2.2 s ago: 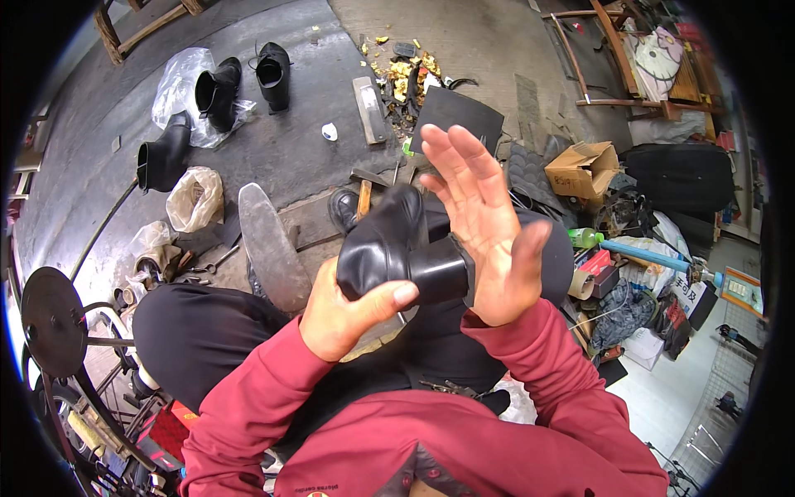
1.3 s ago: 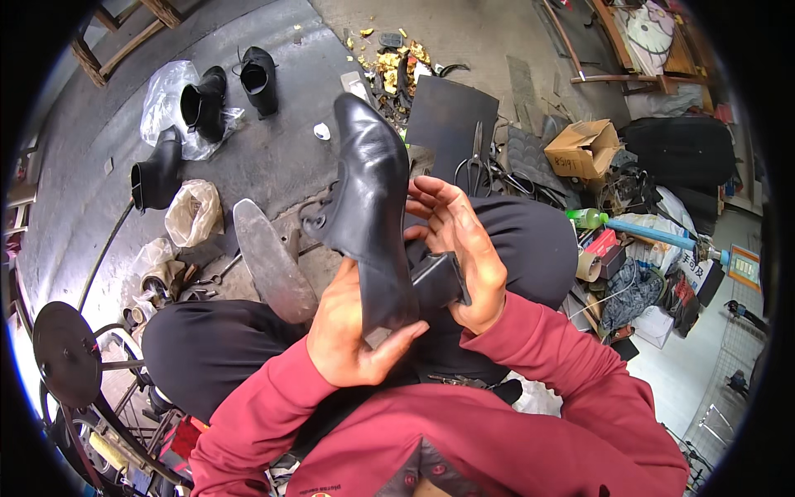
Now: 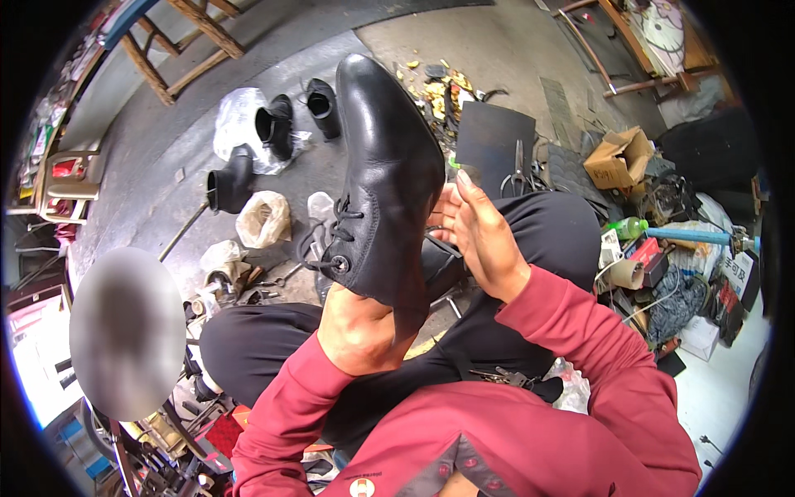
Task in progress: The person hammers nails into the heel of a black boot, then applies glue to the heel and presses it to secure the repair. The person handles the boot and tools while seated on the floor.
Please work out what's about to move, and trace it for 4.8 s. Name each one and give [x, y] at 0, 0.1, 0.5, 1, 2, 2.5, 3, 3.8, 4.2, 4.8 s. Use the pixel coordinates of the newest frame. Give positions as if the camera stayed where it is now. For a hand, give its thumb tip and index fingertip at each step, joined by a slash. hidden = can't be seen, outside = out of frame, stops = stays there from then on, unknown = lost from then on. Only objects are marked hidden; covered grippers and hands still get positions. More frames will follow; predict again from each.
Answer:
black lace-up heeled boot: [383, 193] [355, 192] [237, 229] [281, 264] [283, 218] [281, 211] [267, 217] [225, 243] [259, 293] [354, 246]
small white glue bottle: [379, 150] [379, 150] [379, 150] [388, 155] [385, 245] [387, 239] [389, 222] [393, 146] [385, 149] hidden
left hand: [410, 310]/[425, 301] [386, 314]/[400, 308] [310, 305]/[306, 302] [315, 353]/[322, 344] [308, 307]/[317, 293] [306, 305]/[316, 294] [304, 300]/[313, 286] [298, 327]/[279, 320] [317, 369]/[323, 358] [359, 369]/[381, 346]
right hand: [462, 171]/[421, 191] [453, 168]/[420, 185] [388, 173]/[402, 152] [391, 163]/[391, 151] [388, 262]/[374, 229] [378, 253]/[370, 224] [373, 240]/[366, 210] [393, 153]/[399, 143] [392, 156]/[395, 143] [402, 196]/[382, 227]

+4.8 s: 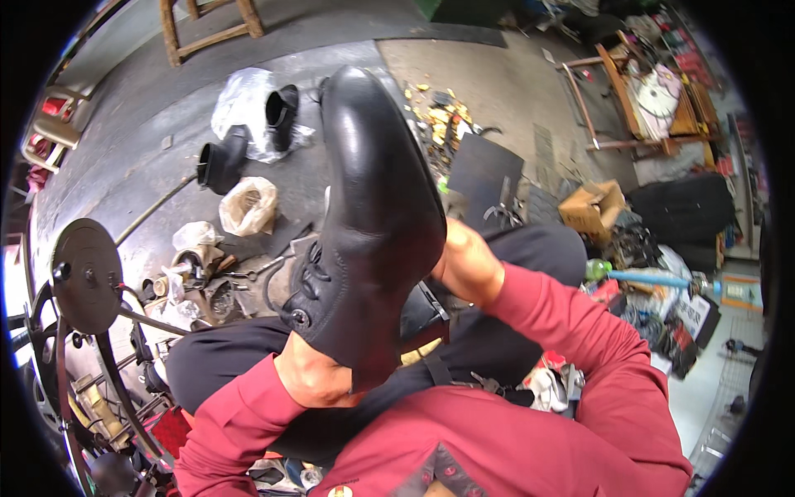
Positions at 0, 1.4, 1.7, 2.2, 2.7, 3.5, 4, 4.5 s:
black lace-up heeled boot: [373, 242] [423, 292] [431, 291] [435, 292] [442, 305] [459, 298] [460, 297] [463, 293]
left hand: [361, 368]/[393, 343] [397, 375]/[428, 350] [404, 366]/[437, 339] [399, 370]/[437, 354] [397, 375]/[413, 363] [404, 372]/[405, 359] [401, 375]/[413, 358] [402, 372]/[406, 358]
right hand: [425, 204]/[393, 230] [441, 275]/[415, 290] [439, 277]/[414, 297] [419, 300]/[399, 319] [428, 308]/[400, 321] [427, 300]/[405, 312] [436, 286]/[406, 305] [444, 282]/[409, 296]

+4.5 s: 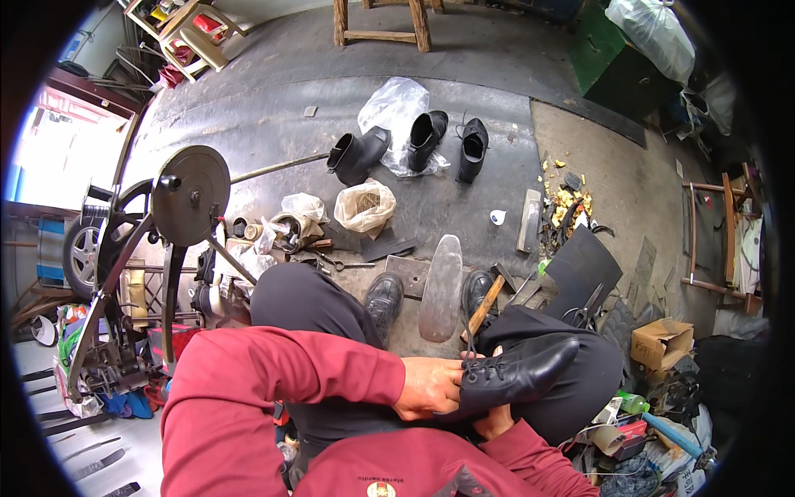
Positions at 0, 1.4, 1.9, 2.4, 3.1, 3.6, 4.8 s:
left hand: [424, 415]/[435, 406] [435, 416]/[440, 407] [437, 415]/[438, 404] [435, 415]/[440, 404] [436, 416]/[444, 407] [437, 416]/[441, 404] [439, 416]/[452, 408]

